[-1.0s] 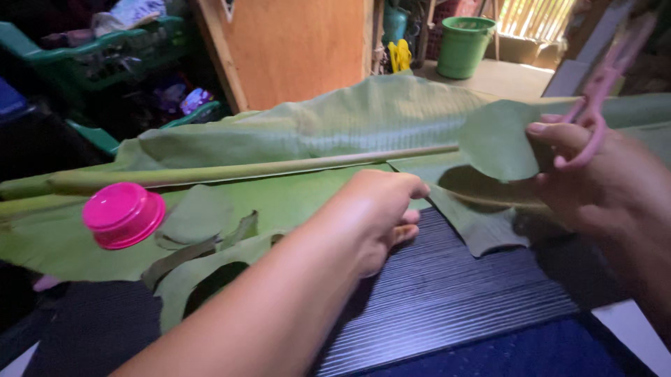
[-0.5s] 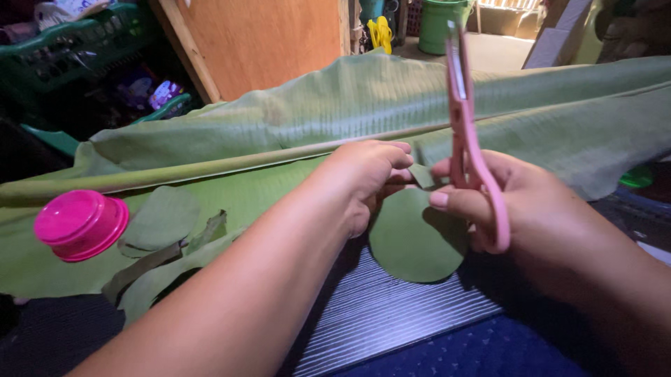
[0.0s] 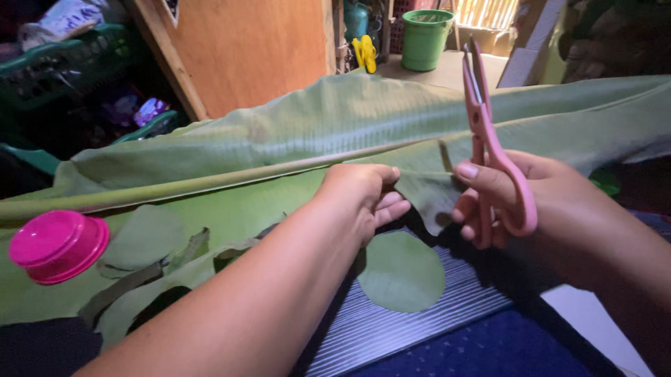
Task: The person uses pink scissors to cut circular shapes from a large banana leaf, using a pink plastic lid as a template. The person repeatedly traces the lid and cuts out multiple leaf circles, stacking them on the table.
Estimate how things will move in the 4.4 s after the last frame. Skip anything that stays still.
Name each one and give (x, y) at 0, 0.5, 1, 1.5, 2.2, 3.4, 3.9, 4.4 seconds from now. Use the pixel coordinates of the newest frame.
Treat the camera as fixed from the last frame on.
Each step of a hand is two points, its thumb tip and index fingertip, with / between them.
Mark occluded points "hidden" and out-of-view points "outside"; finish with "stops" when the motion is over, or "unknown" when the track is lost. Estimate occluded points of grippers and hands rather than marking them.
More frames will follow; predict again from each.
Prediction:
pink scissors: (486, 136) (395, 116) (401, 127) (512, 142) (518, 141) (500, 180) (455, 194) (489, 176)
round banana leaf cutout: (402, 271) (402, 271) (402, 271) (402, 271) (402, 271) (402, 271) (402, 271) (438, 283)
large banana leaf: (341, 158) (342, 157) (335, 158) (347, 161) (348, 164) (344, 171) (346, 170) (343, 175)
left hand: (394, 167)/(397, 174) (421, 124)/(430, 181) (360, 138)/(381, 167) (421, 165)/(423, 168) (412, 182)/(391, 168) (465, 271)/(450, 242) (449, 223)/(439, 218) (424, 285)/(391, 252)
right hand: (464, 166)/(459, 183) (390, 170)/(396, 180) (391, 169)/(396, 140) (506, 192)/(508, 177) (513, 179)/(513, 178) (509, 236)/(504, 194) (484, 247)/(490, 197) (494, 233)/(494, 188)

